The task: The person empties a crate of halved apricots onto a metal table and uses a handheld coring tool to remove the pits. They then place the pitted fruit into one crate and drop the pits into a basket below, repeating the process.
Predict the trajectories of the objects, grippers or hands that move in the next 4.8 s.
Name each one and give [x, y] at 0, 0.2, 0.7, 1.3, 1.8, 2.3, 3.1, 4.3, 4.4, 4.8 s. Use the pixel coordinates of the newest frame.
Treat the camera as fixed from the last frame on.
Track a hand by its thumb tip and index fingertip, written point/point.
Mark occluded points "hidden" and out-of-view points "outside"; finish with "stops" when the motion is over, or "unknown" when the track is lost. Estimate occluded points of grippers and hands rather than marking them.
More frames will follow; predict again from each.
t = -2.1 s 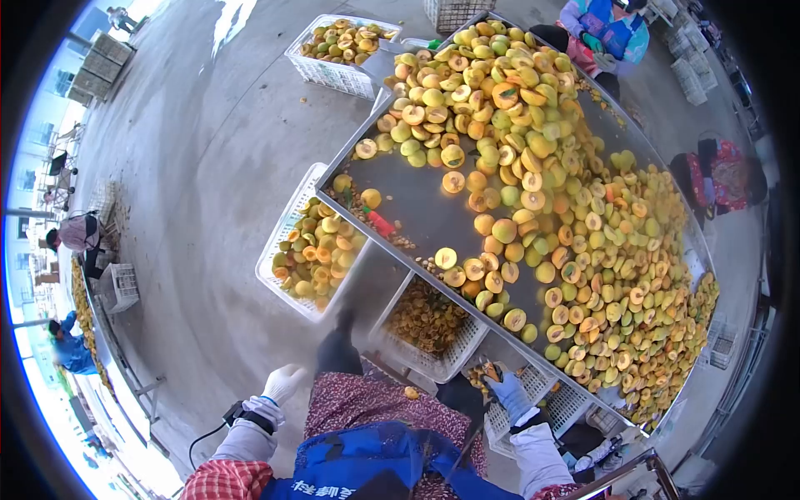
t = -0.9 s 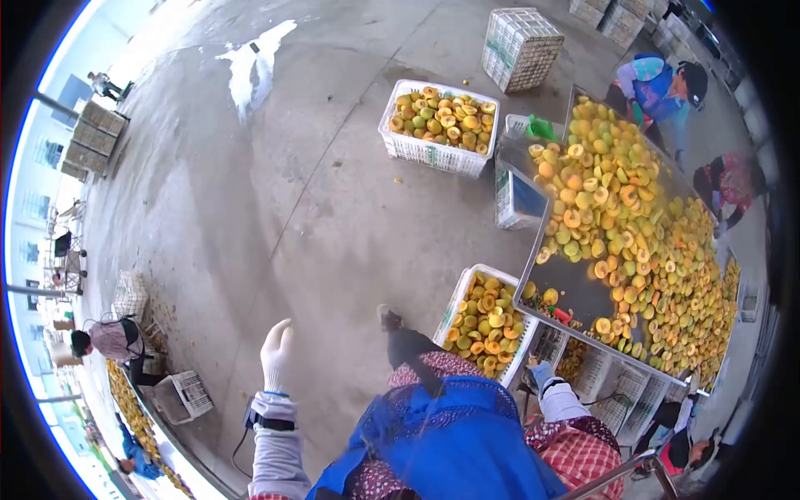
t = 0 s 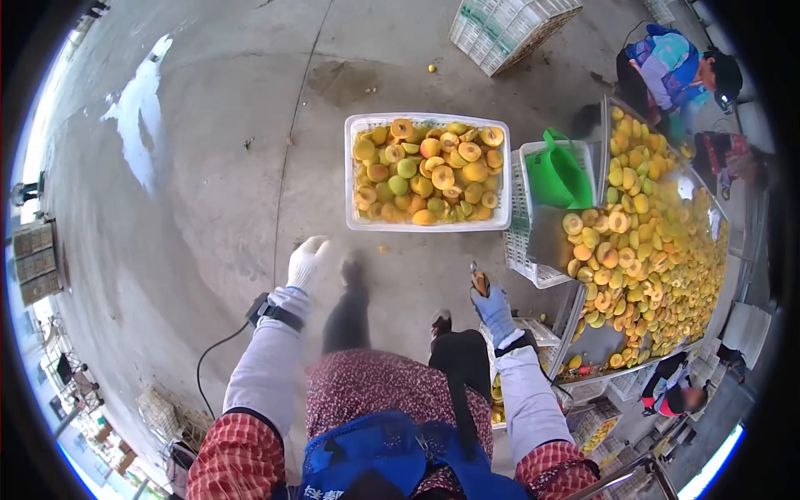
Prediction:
white plastic crate with dirty base: [428, 172] [428, 172] [426, 180] [406, 231] [400, 261] [576, 300] [684, 349] [704, 358] [702, 354] [686, 334]
wooden-handled coring tool: [479, 280] [504, 194] [520, 191] [478, 273] [483, 300] [612, 320] [613, 408] [693, 386] [698, 379] [669, 393]
left hand: [326, 244]/[322, 239] [354, 171]/[341, 169] [360, 159]/[352, 164] [347, 191]/[343, 194] [351, 219]/[350, 226] [686, 346]/[671, 335] [729, 378]/[725, 374] [708, 359]/[722, 352] [709, 351]/[721, 341] [695, 298]/[704, 277]
right hand: [472, 291]/[477, 283] [498, 199]/[506, 191] [503, 197]/[508, 196] [464, 272]/[471, 269] [474, 303]/[478, 298] [608, 328]/[602, 322] [620, 399]/[617, 398] [697, 383]/[693, 386] [703, 375]/[695, 376] [671, 387]/[673, 393]

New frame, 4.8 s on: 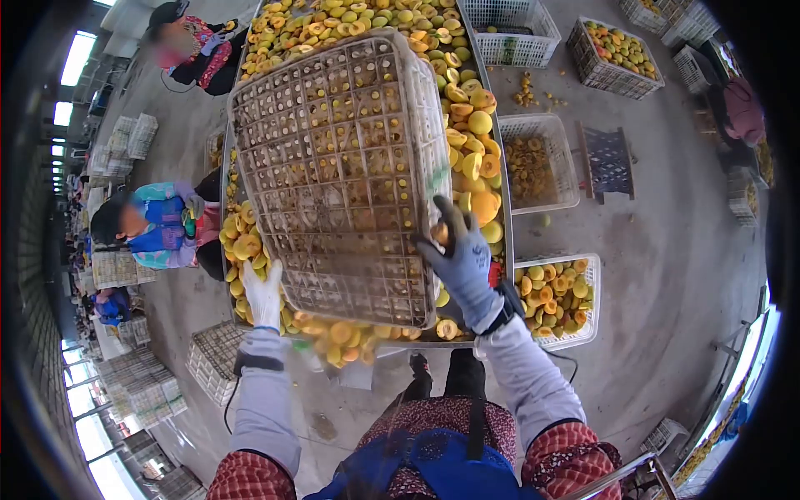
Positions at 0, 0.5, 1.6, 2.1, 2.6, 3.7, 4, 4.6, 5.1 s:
white plastic crate with dirty base: [340, 181] [335, 159] [300, 268] [353, 489] [532, 406] stops
wooden-handled coring tool: [439, 232] [418, 147] [499, 432] [425, 490] [684, 334] [684, 131] [645, 101] hidden hidden
left hand: [276, 265]/[249, 258] [245, 250]/[244, 251] [242, 481]/[223, 468] outside outside [644, 291]/[637, 294] [572, 230]/[567, 232] [563, 219]/[564, 223] [529, 233]/[531, 237]
right hand: [419, 244]/[442, 197] [397, 160]/[414, 146] [464, 446]/[480, 419] outside/[424, 493] [677, 340]/[675, 337] [684, 141]/[682, 139] [645, 112]/[636, 102] [529, 151]/[528, 147] [530, 170]/[523, 165]

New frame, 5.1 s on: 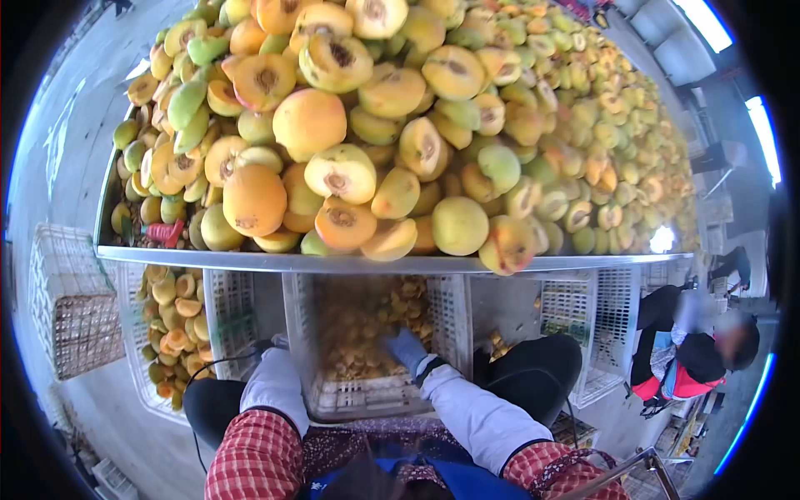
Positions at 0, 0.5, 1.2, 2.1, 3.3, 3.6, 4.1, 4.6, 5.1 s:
wooden-handled coring tool: hidden [538, 293] [493, 441] outside hidden hidden [469, 440] [401, 452] [389, 430]
yellow-green apricot half: hidden hidden [237, 285] outside hidden hidden [414, 483] [383, 433] [385, 421]
left hand: [293, 334]/[289, 337] [302, 331]/[301, 336] [244, 280]/[247, 286] outside unknown
right hand: [379, 346]/[389, 335] [489, 292]/[555, 218] [470, 445]/[469, 412] outside [445, 414]/[440, 399] [429, 426]/[428, 412] [455, 453]/[451, 440] [397, 461]/[408, 446] [390, 449]/[387, 423]

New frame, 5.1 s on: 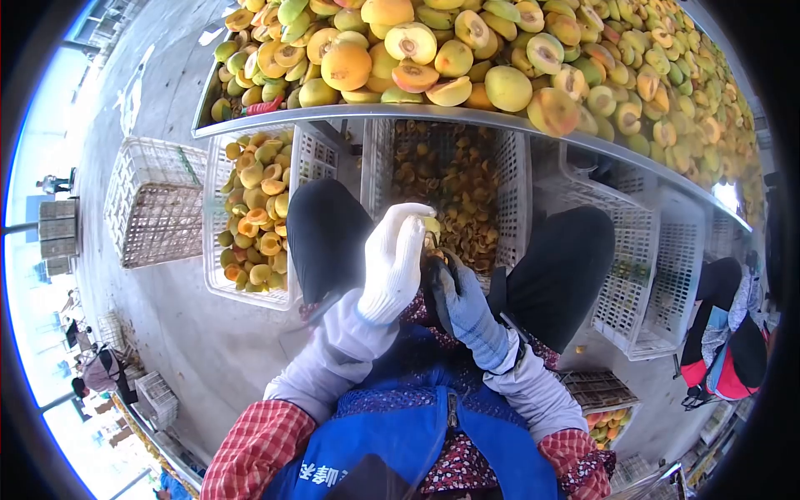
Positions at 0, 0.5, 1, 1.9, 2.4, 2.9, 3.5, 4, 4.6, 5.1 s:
wooden-handled coring tool: [434, 254] [429, 278] [422, 307] [435, 292] [430, 322] [460, 282] [470, 234] [440, 246] [380, 210] hidden
yellow-green apricot half: [430, 230] [437, 250] [436, 275] [442, 248] [418, 254] hidden hidden hidden hidden hidden
large orange apricot half: [346, 66] [346, 66] [346, 66] [346, 66] [346, 66] [346, 66] [354, 108] [406, 224] [359, 250] [268, 253]
left hand: [414, 217]/[427, 213] [429, 229]/[443, 236] [434, 254]/[448, 267] [429, 232]/[447, 246] [407, 227]/[432, 239] [255, 208]/[244, 195] [346, 96]/[350, 71] [390, 259]/[405, 173] [337, 239]/[367, 212] [227, 244]/[257, 228]
right hand: [431, 273]/[433, 249] [430, 275]/[411, 273] [436, 289]/[412, 325] [448, 278]/[433, 316] [447, 308]/[428, 347] [464, 258]/[442, 268] [476, 220]/[452, 231] [433, 261]/[440, 241] [374, 244]/[367, 203] [286, 94]/[287, 75]

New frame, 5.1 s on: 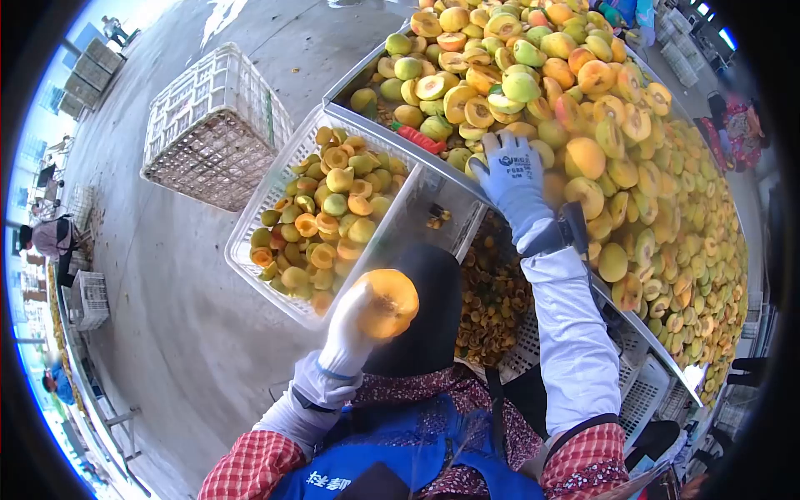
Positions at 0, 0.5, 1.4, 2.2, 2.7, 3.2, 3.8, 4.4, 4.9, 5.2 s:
red and green coring tool: [415, 136] [401, 131] [503, 382] [505, 394] [497, 398] [499, 393] [482, 408] [513, 391] [505, 329] [442, 132]
large orange apricot half: [385, 302] [391, 280] [504, 355] [523, 377] [514, 382] [526, 376] [527, 376] [497, 359] hidden hidden
left hand: [364, 281]/[392, 276] [370, 262]/[391, 263] [497, 347]/[495, 324] [522, 370]/[523, 341] [518, 382]/[516, 357] [532, 374]/[534, 357] [532, 377]/[538, 358] [494, 339]/[501, 340] [358, 316]/[344, 291] [345, 309]/[338, 298]
right hand: [475, 160]/[485, 143] [401, 132]/[415, 126] [497, 391]/[514, 377] [509, 411]/[526, 394] [498, 412]/[516, 400] [502, 408]/[512, 387] [506, 396]/[491, 390] [537, 371]/[525, 382] [520, 321]/[510, 305] [438, 123]/[437, 127]

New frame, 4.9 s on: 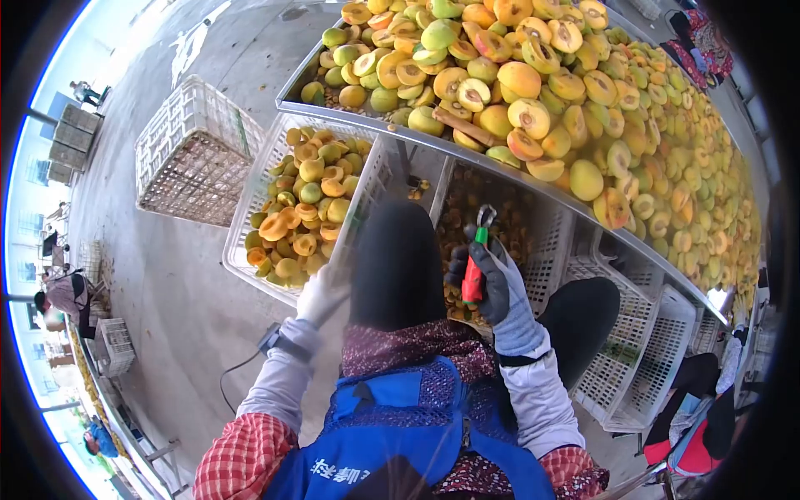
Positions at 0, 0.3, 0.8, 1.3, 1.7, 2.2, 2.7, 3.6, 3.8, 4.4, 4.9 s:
wooden-handled coring tool: [464, 126] [464, 126] [471, 119] [480, 109] [626, 226] [529, 235] [530, 228] hidden hidden [447, 132] [447, 132]
red and green coring tool: [475, 262] [377, 97] [323, 101] [323, 101] [323, 101] [323, 101] [323, 101] [323, 101] [323, 101] [353, 87] [419, 279]
white crate of pitted apricots: [309, 206] [309, 204] [303, 206] [311, 220] [313, 243] [305, 237] stops
orange apricot half: [519, 80] [519, 80] [519, 80] [519, 80] [519, 80] [516, 87] [497, 179] [332, 235] [310, 244] [321, 229] [395, 251]
left hand: [344, 287]/[328, 266] [334, 286]/[327, 277] [327, 293]/[328, 288] [347, 309]/[347, 309] [324, 357]/[323, 350] [534, 95]/[504, 77] [478, 166]/[497, 139] [307, 223]/[327, 212] [289, 234]/[303, 225] [293, 219]/[312, 207] [359, 230]/[386, 215]
right hand: [479, 245]/[469, 234] [360, 86]/[363, 91] [435, 130]/[437, 107] [469, 119]/[482, 105] [613, 233]/[622, 210] [518, 247]/[517, 231] [528, 244]/[518, 234] [434, 115]/[441, 101] [361, 95]/[367, 77] [351, 116]/[362, 60] [412, 299]/[414, 266]

